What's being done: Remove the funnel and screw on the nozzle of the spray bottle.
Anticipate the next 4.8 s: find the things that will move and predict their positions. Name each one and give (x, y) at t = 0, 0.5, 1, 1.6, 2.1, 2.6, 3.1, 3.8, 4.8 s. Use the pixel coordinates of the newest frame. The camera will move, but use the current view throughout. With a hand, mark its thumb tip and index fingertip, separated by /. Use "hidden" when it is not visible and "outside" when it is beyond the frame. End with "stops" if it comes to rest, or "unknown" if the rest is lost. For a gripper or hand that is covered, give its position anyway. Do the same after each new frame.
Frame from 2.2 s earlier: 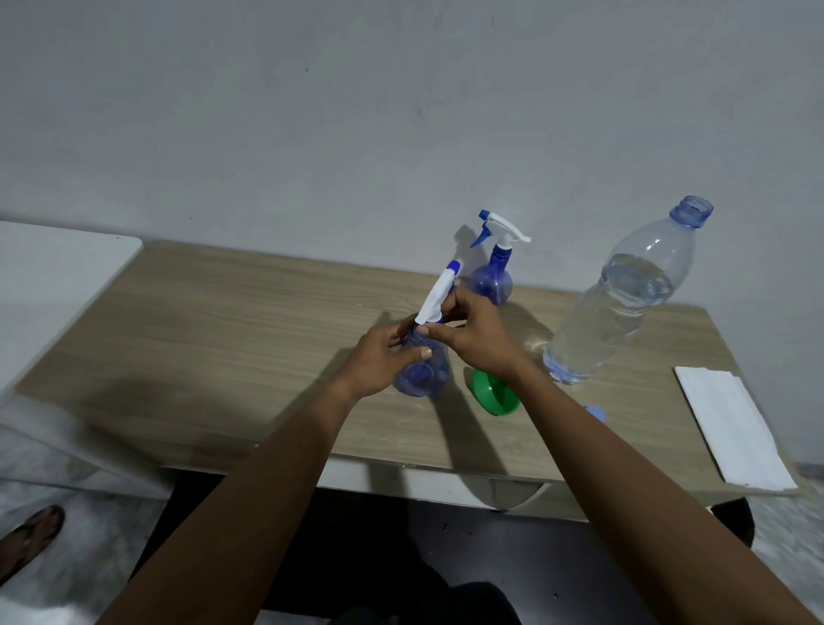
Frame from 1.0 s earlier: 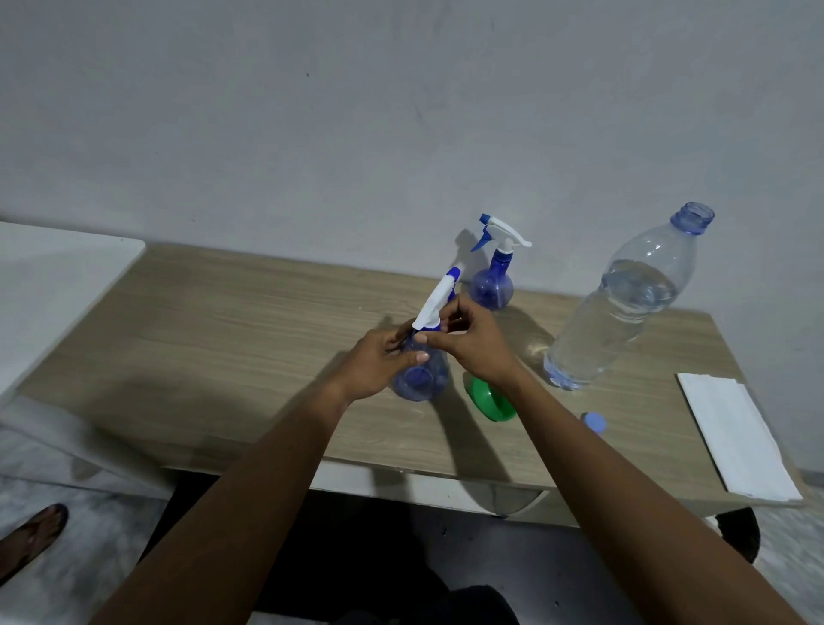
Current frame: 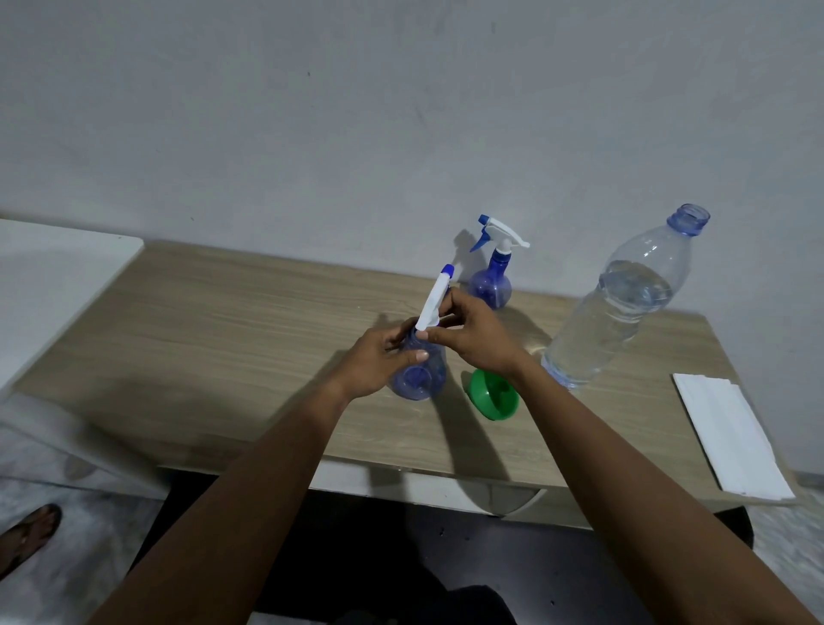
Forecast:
tall blue spray bottle: (420, 369) (420, 369) (419, 369) (419, 370) (420, 380) (413, 421) (409, 449) (407, 446) (425, 347)
white and dark blue spray nozzle: (434, 299) (434, 300) (435, 301) (435, 302) (436, 311) (431, 323) (420, 352) (421, 349) (440, 249)
left hand: (419, 357)/(423, 325) (417, 359)/(423, 329) (416, 359)/(423, 330) (414, 356)/(420, 328) (419, 369)/(424, 335) (423, 393)/(423, 383) (417, 401)/(411, 413) (417, 397)/(411, 409) (432, 328)/(438, 309)
right hand: (420, 337)/(439, 325) (432, 331)/(422, 319) (433, 333)/(429, 318) (432, 334)/(426, 317) (419, 346)/(442, 294) (416, 345)/(422, 326) (405, 361)/(405, 372) (404, 358)/(406, 371) (437, 282)/(437, 283)

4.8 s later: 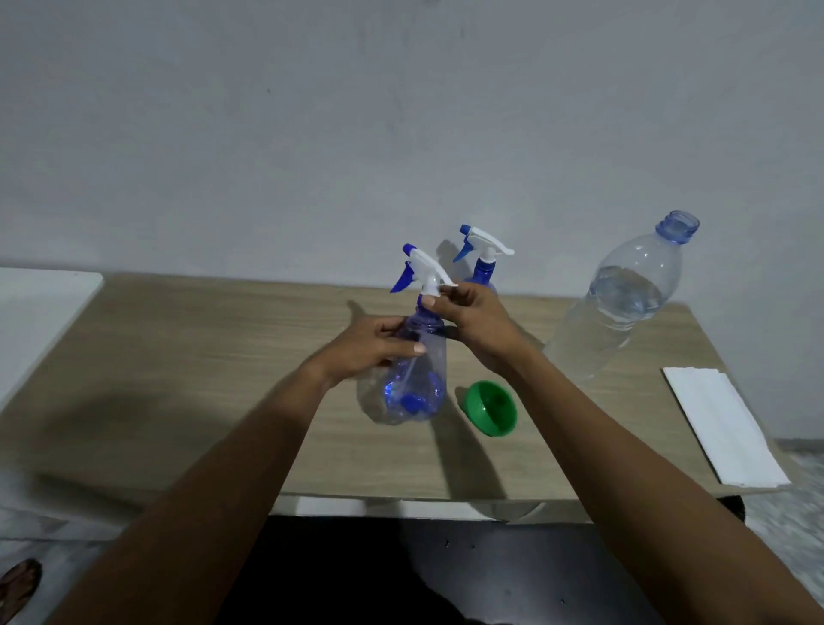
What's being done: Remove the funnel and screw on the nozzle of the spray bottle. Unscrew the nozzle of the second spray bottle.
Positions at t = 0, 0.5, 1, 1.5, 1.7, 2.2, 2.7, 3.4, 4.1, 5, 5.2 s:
tall blue spray bottle: (417, 370) (424, 277) stops
white and dark blue spray nozzle: (425, 269) (427, 223) stops
round blue spray bottle: (480, 282) (471, 290) (474, 292) (441, 366) (427, 400) (419, 427) stops
white and blue spray nozzle: (484, 242) (484, 241) (491, 243) (459, 300) (436, 339) (421, 369) (419, 371) (422, 372) stops
left hand: (424, 352)/(428, 330) (442, 274)/(423, 264) (442, 273)/(413, 251) (438, 376)/(431, 343) (422, 403)/(413, 372) (417, 428)/(414, 400) (414, 428)/(413, 407) (410, 429)/(411, 428) (416, 432)/(407, 437) (412, 428)/(419, 416) (414, 428)/(423, 403)
right hand: (425, 303)/(424, 303) (483, 267)/(500, 266) (480, 268)/(490, 261) (443, 335)/(462, 327) (419, 372)/(441, 361) (410, 405)/(439, 395) (420, 402)/(423, 393) (410, 402)/(429, 395) (408, 398)/(435, 392) (416, 401)/(428, 393) (434, 402)/(426, 395)

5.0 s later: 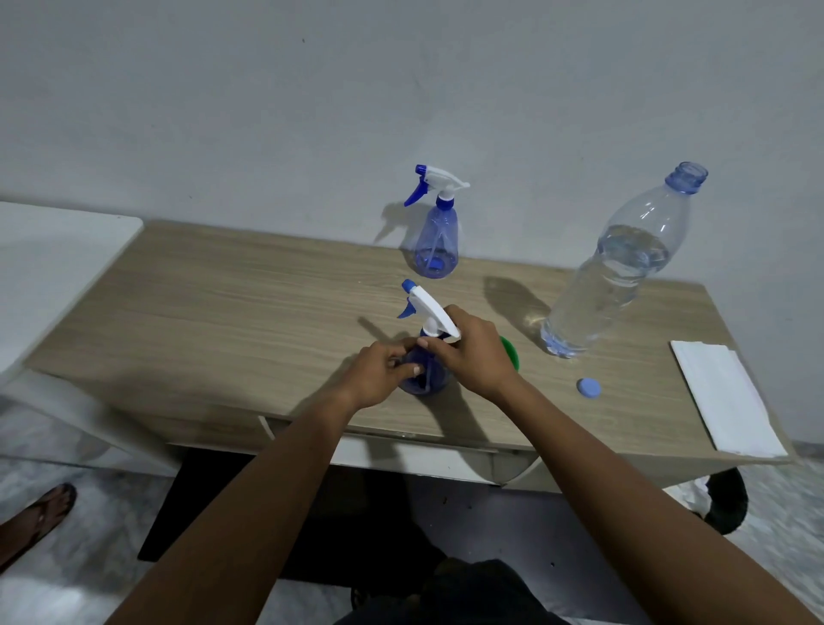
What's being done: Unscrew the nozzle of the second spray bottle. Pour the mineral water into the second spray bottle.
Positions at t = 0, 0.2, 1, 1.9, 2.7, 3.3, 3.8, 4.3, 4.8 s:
round blue spray bottle: (426, 370) (426, 369) (426, 368) (434, 355) (433, 356) (443, 360) (475, 371) (496, 361) (499, 358)
white and blue spray nozzle: (430, 311) (433, 310) (435, 300) (451, 292) (444, 308) stops
green plastic funnel: (510, 353) (510, 353) (510, 353) (510, 353) (510, 353) (514, 315) (492, 315) (501, 307) (501, 307)
left hand: (417, 370)/(425, 360) (419, 369)/(429, 348) (418, 369)/(427, 346) (431, 359)/(435, 340) (428, 360)/(436, 338) (438, 362)/(444, 345) (471, 370)/(477, 347) (495, 364)/(490, 341) (499, 362)/(493, 336)
right hand: (423, 340)/(435, 334) (439, 343)/(433, 337) (430, 333)/(430, 327) (455, 312)/(457, 297) (463, 334)/(462, 310) (494, 344)/(523, 294) (481, 349)/(499, 296) (595, 288)/(661, 275) (592, 259)/(665, 232)

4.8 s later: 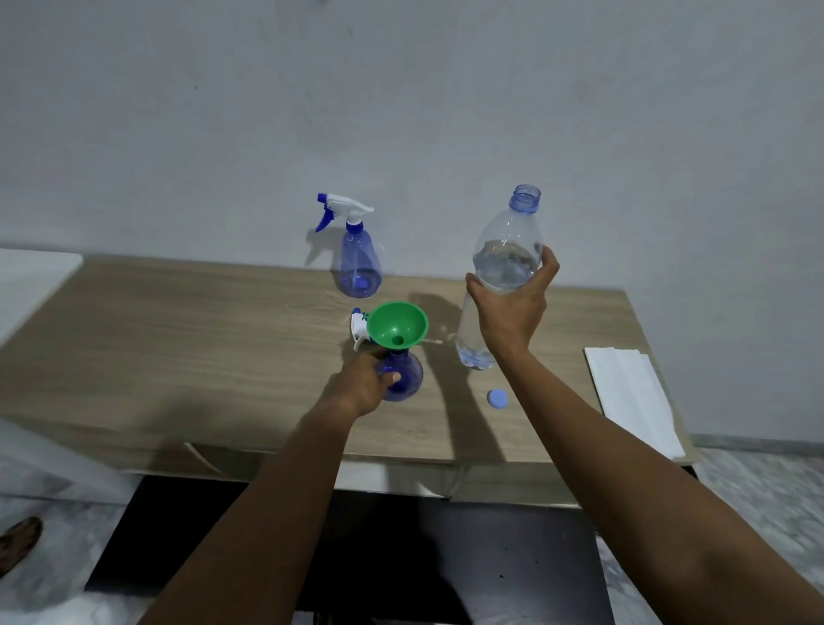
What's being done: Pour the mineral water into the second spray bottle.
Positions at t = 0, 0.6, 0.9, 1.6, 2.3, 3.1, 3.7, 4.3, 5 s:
large clear water bottle: (500, 280) (527, 270) (510, 314) (502, 396) (515, 415) (527, 415) (532, 415) stops
right hand: (467, 276)/(533, 247) (495, 267)/(563, 223) (478, 309)/(516, 248) (468, 389)/(458, 332) (467, 398)/(451, 350) (468, 398)/(448, 363) (472, 397)/(458, 362) (474, 397)/(463, 369) (475, 397)/(470, 373)

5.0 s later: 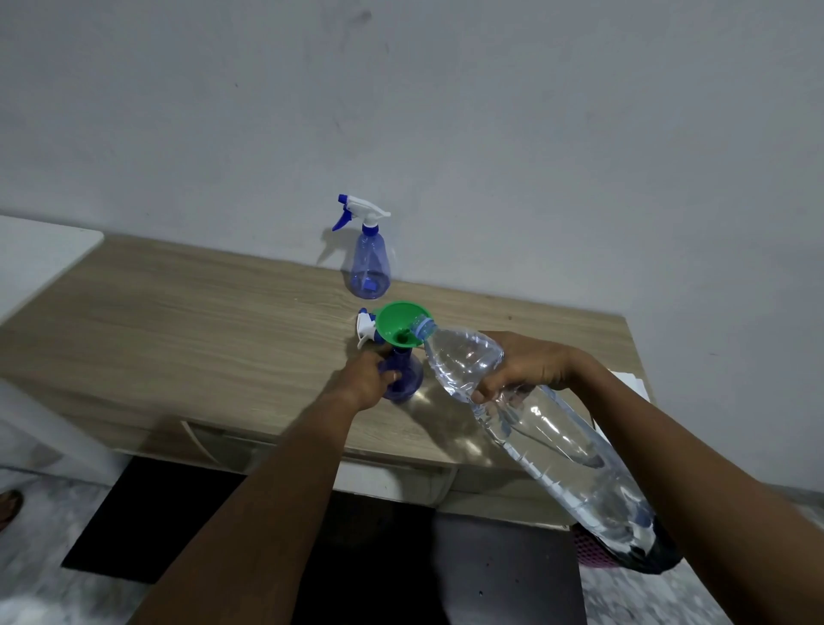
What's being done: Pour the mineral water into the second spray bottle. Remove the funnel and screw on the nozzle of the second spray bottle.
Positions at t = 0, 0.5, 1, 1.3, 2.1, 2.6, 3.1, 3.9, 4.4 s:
round blue spray bottle: (402, 375) (401, 374) (401, 374) (401, 374) (407, 395) (406, 397) (376, 377) (363, 366) (359, 363)
green plastic funnel: (402, 325) (402, 325) (402, 325) (402, 325) (402, 325) (418, 334) (436, 373) (424, 369) (424, 369)
large clear water bottle: (529, 424) (512, 360) (520, 299) (527, 300) stops
left hand: (393, 376)/(393, 356) (397, 378)/(395, 353) (397, 377)/(395, 357) (398, 377)/(395, 365) (406, 395)/(406, 384) (406, 396)/(407, 393) (375, 379)/(376, 360) (362, 372)/(359, 353) (354, 374)/(357, 353)
right hand: (474, 397)/(470, 377) (487, 349)/(496, 297) (495, 290)/(549, 255) (500, 292)/(560, 260) (423, 384)/(436, 330) (418, 373)/(427, 330) (425, 396)/(440, 357) (387, 326)/(398, 315) (368, 339)/(375, 331)

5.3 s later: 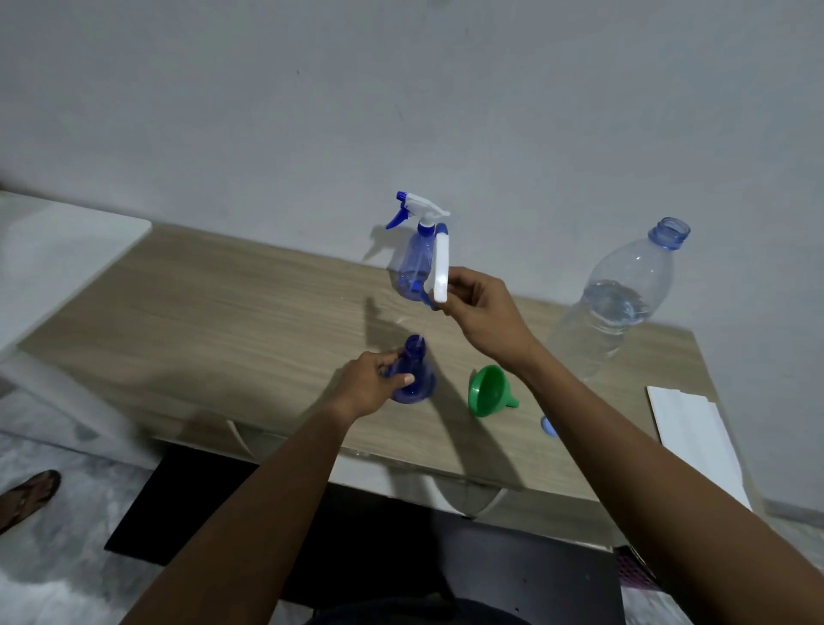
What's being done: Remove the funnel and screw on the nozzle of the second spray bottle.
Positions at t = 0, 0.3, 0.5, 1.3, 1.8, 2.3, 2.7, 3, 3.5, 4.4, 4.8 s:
white and blue spray nozzle: (440, 267) (424, 321) stops
left hand: (418, 378)/(414, 352) (409, 377)/(409, 353) (410, 374)/(410, 352) (408, 376)/(408, 365) (410, 380)/(415, 358) (414, 378)/(412, 359) (408, 381)/(408, 369) (408, 381)/(407, 364) stops
right hand: (437, 301)/(429, 292) (427, 344)/(420, 332) (423, 348)/(415, 329) (405, 344)/(419, 344) (419, 355)/(410, 341) (414, 357)/(417, 346) (406, 361)/(421, 341) (419, 354)/(412, 338) (411, 366)/(425, 344) (416, 362)/(423, 339) (419, 352)/(414, 341)

